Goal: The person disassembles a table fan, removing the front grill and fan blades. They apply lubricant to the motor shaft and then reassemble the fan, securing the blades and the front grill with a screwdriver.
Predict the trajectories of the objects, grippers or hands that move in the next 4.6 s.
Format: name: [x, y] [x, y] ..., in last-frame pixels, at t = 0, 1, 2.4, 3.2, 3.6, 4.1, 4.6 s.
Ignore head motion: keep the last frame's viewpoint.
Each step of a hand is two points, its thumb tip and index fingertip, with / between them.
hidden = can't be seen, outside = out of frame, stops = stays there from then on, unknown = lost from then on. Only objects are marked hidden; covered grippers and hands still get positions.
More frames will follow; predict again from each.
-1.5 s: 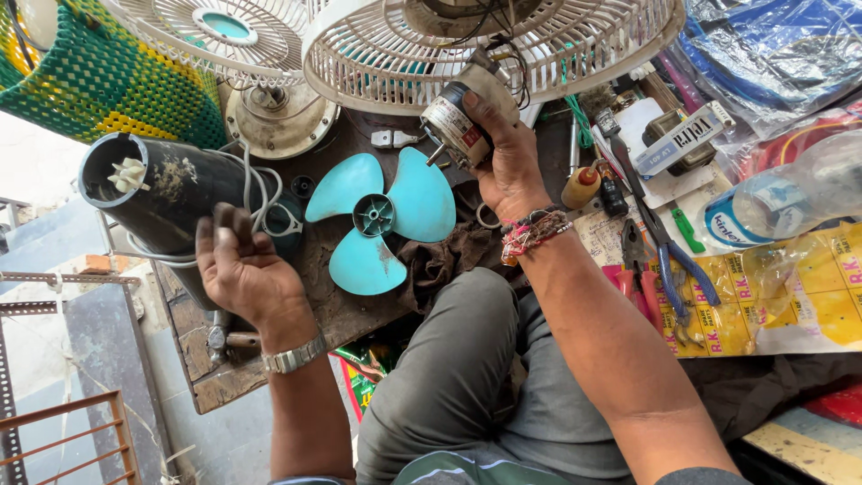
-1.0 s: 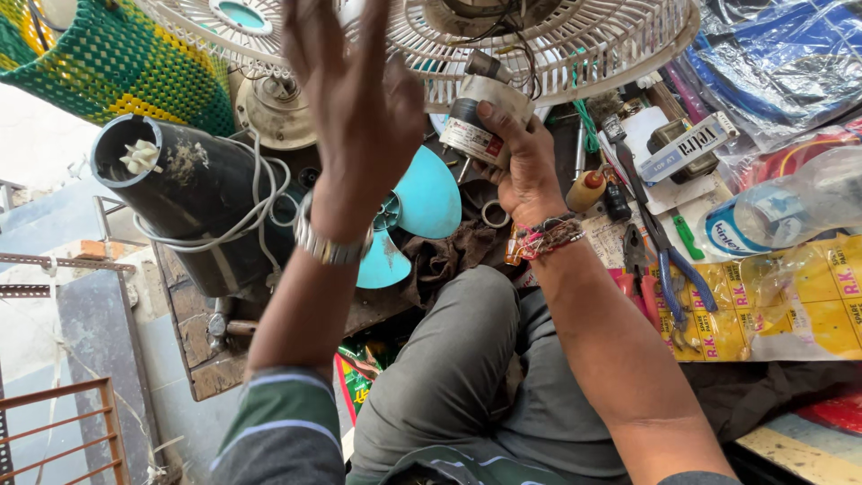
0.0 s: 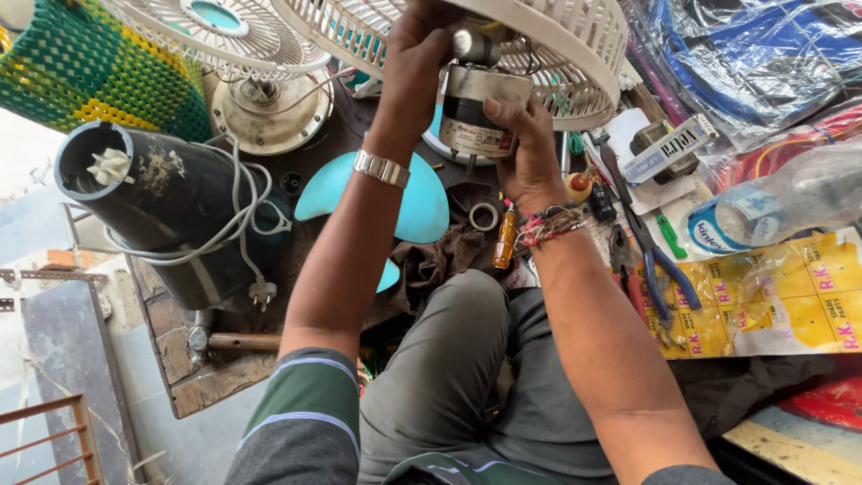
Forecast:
white and teal table fan with rear grill: [478, 47] [489, 52] [481, 61] [481, 67] [481, 66] [478, 70] [469, 69]
cylindrical metal fan motor: [482, 115] [465, 49] [424, 29] [430, 34] [436, 28] [444, 30] [430, 38]
left hand: [453, 27]/[459, 6] [494, 84]/[427, 36] [463, 32]/[399, 14] [472, 34]/[397, 12] [476, 33]/[416, 7] [480, 37]/[417, 0] [446, 52]/[390, 13]
right hand: [496, 107]/[490, 81] [509, 38]/[489, 14] [560, 98]/[598, 41] [554, 113]/[573, 45] [553, 121]/[571, 51] [547, 125]/[571, 51] [509, 136]/[571, 51]

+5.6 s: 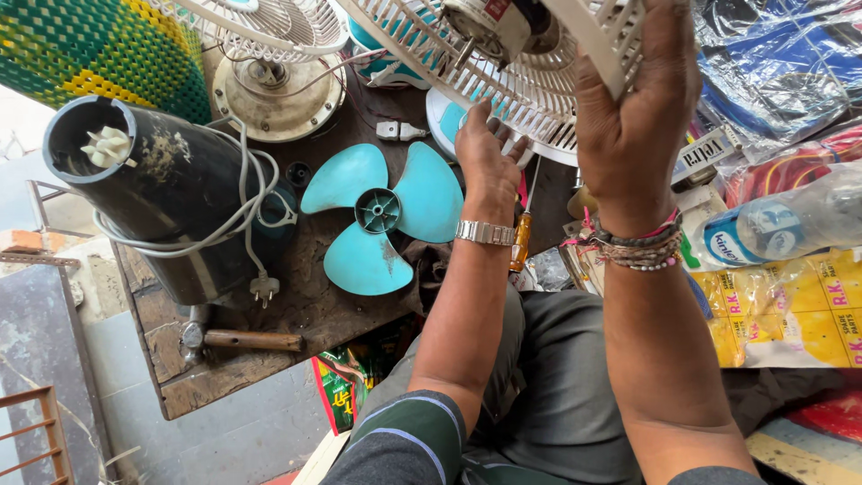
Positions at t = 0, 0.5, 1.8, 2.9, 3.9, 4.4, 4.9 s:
white and teal table fan with rear grill: [505, 74] [531, 72] [606, 71] [464, 157] [454, 185] stops
cylindrical metal fan motor: [490, 20] [499, 18] [646, 34] [511, 151] [495, 175] stops
left hand: [481, 106]/[488, 101] [483, 77]/[430, 63] [498, 76]/[408, 38] [318, 130]/[261, 60] [481, 215]/[522, 135] [488, 219]/[515, 138] [488, 222]/[518, 142]
right hand: [572, 51]/outside [580, 43]/outside [726, 137]/[704, 103] [499, 276]/[505, 249] [610, 219]/[618, 184] [625, 211]/[616, 187] [616, 217]/[609, 191]

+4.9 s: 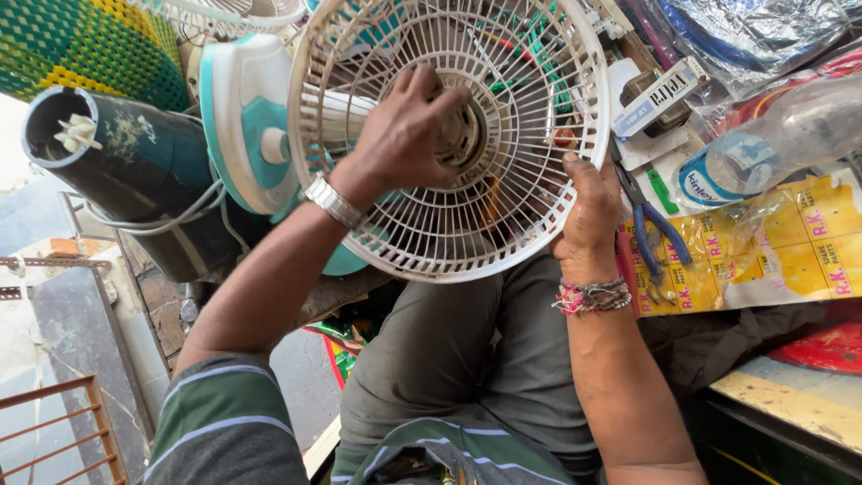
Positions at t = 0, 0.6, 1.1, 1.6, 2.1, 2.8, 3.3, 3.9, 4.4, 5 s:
cylindrical metal fan motor: [448, 131] [456, 129] [464, 133] [427, 144] [427, 144] [433, 139] [436, 137] [433, 142] stops
steel rod tool: hidden hidden hidden hidden hidden hidden hidden [584, 101] [618, 87] [377, 89]
left hand: [451, 177]/[468, 90] [459, 172]/[475, 93] [466, 174]/[485, 98] outside/[515, 467] outside [488, 161]/[519, 127] [412, 185]/[388, 149] [438, 190]/[399, 111] [434, 185]/[401, 118] [418, 178]/[399, 131]
right hand: [575, 157]/[567, 131] [578, 162]/[571, 147] [583, 158]/[572, 139] [641, 163]/[681, 136] [623, 173]/[680, 138] [603, 144]/[617, 124] [560, 81]/[551, 90] [598, 89]/[593, 79] [611, 95]/[611, 81] [366, 114]/[375, 78]

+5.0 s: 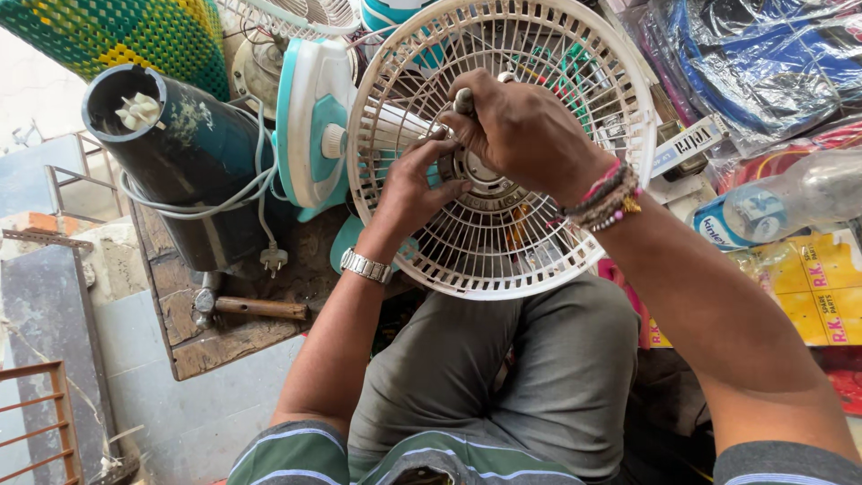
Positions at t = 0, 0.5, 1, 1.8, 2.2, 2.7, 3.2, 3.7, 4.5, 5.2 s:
steel rod tool: [465, 102] [466, 101] [572, 139] [565, 142] [582, 148] [555, 196] [495, 217] [482, 241] [610, 155] [564, 166]
left hand: [469, 188]/[457, 144] [469, 190]/[458, 143] [484, 206]/[494, 114] [477, 202]/[492, 120] [478, 201]/[494, 121] [465, 188]/[500, 114] [472, 193]/[504, 120] [450, 164]/[504, 126] [501, 197]/[509, 115] [497, 198]/[505, 116]
right hand: [450, 122]/[466, 93] [454, 121]/[469, 94] [561, 137]/[578, 118] [555, 145]/[567, 126] [571, 154]/[587, 134] [546, 201]/[560, 181] [484, 217]/[492, 193] [475, 246]/[486, 231] [604, 161]/[626, 144] [550, 173]/[567, 155]

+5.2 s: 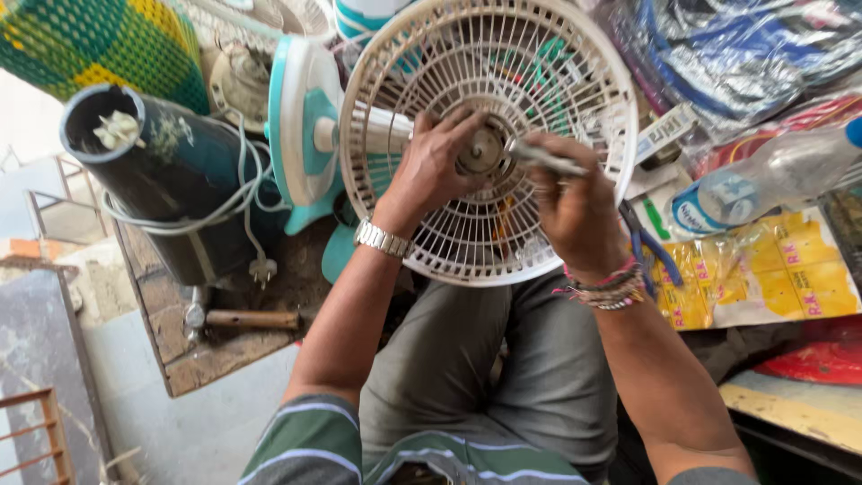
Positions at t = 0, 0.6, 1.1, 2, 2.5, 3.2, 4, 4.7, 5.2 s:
white and teal table fan with rear grill: [438, 141] [444, 143] [444, 146] [453, 130] [456, 118] [457, 128] [463, 116] [457, 63] [455, 71]
cylindrical metal fan motor: [480, 148] [482, 152] [484, 152] [494, 130] [494, 120] [496, 138] [494, 118] [471, 35] [475, 54]
steel rod tool: [545, 159] [528, 203] [493, 219] [428, 166] [484, 145] [525, 88] [640, 154] [686, 158] [679, 179]
left hand: [483, 193]/[485, 111] [469, 189]/[492, 110] [473, 198]/[493, 113] [462, 224]/[423, 157] [458, 223]/[421, 155] [507, 167]/[481, 95] [513, 145]/[484, 74] [512, 78]/outside [506, 95]/[445, 6]
right hand: [532, 167]/[547, 148] [517, 204]/[531, 183] [479, 231]/[494, 214] [428, 176]/[429, 159] [465, 160]/[470, 134] [504, 91]/[518, 72] [601, 156]/[611, 129] [610, 158]/[688, 44] [611, 187]/[674, 65]

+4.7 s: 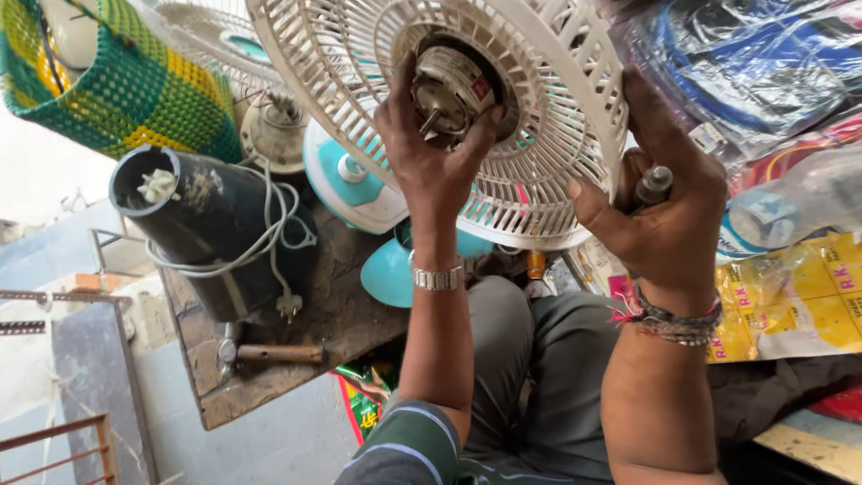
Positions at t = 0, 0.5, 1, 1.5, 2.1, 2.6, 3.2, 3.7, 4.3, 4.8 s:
white and teal table fan with rear grill: [438, 115] [436, 121] [459, 117] [449, 133] [439, 146] [440, 138] [436, 136] [440, 130] [446, 140] [441, 130]
cylindrical metal fan motor: [451, 88] [458, 103] [483, 89] [487, 124] [476, 131] [479, 126] [472, 118] [480, 118] [495, 115] [487, 104]
steel rod tool: [653, 186] [648, 206] [670, 189] [610, 221] [599, 222] [635, 143] [505, 99] [510, 115] [471, 36] [508, 26]
left hand: [493, 120]/[406, 63] [491, 134]/[425, 66] [511, 126]/[457, 46] [480, 115]/[462, 52] [419, 220]/[423, 202] [445, 217]/[430, 176] [442, 224]/[418, 176] [448, 221]/[425, 170] [464, 232]/[433, 173] [467, 230]/[430, 177]
right hand: [584, 189]/[641, 84] [585, 217]/[631, 103] [609, 192]/[651, 124] [600, 153]/[601, 166] [607, 133]/[600, 142] [638, 124]/[653, 94] [483, 100]/[509, 74] [506, 94]/[530, 70] [471, 23]/[488, 7] [505, 75]/[529, 42]

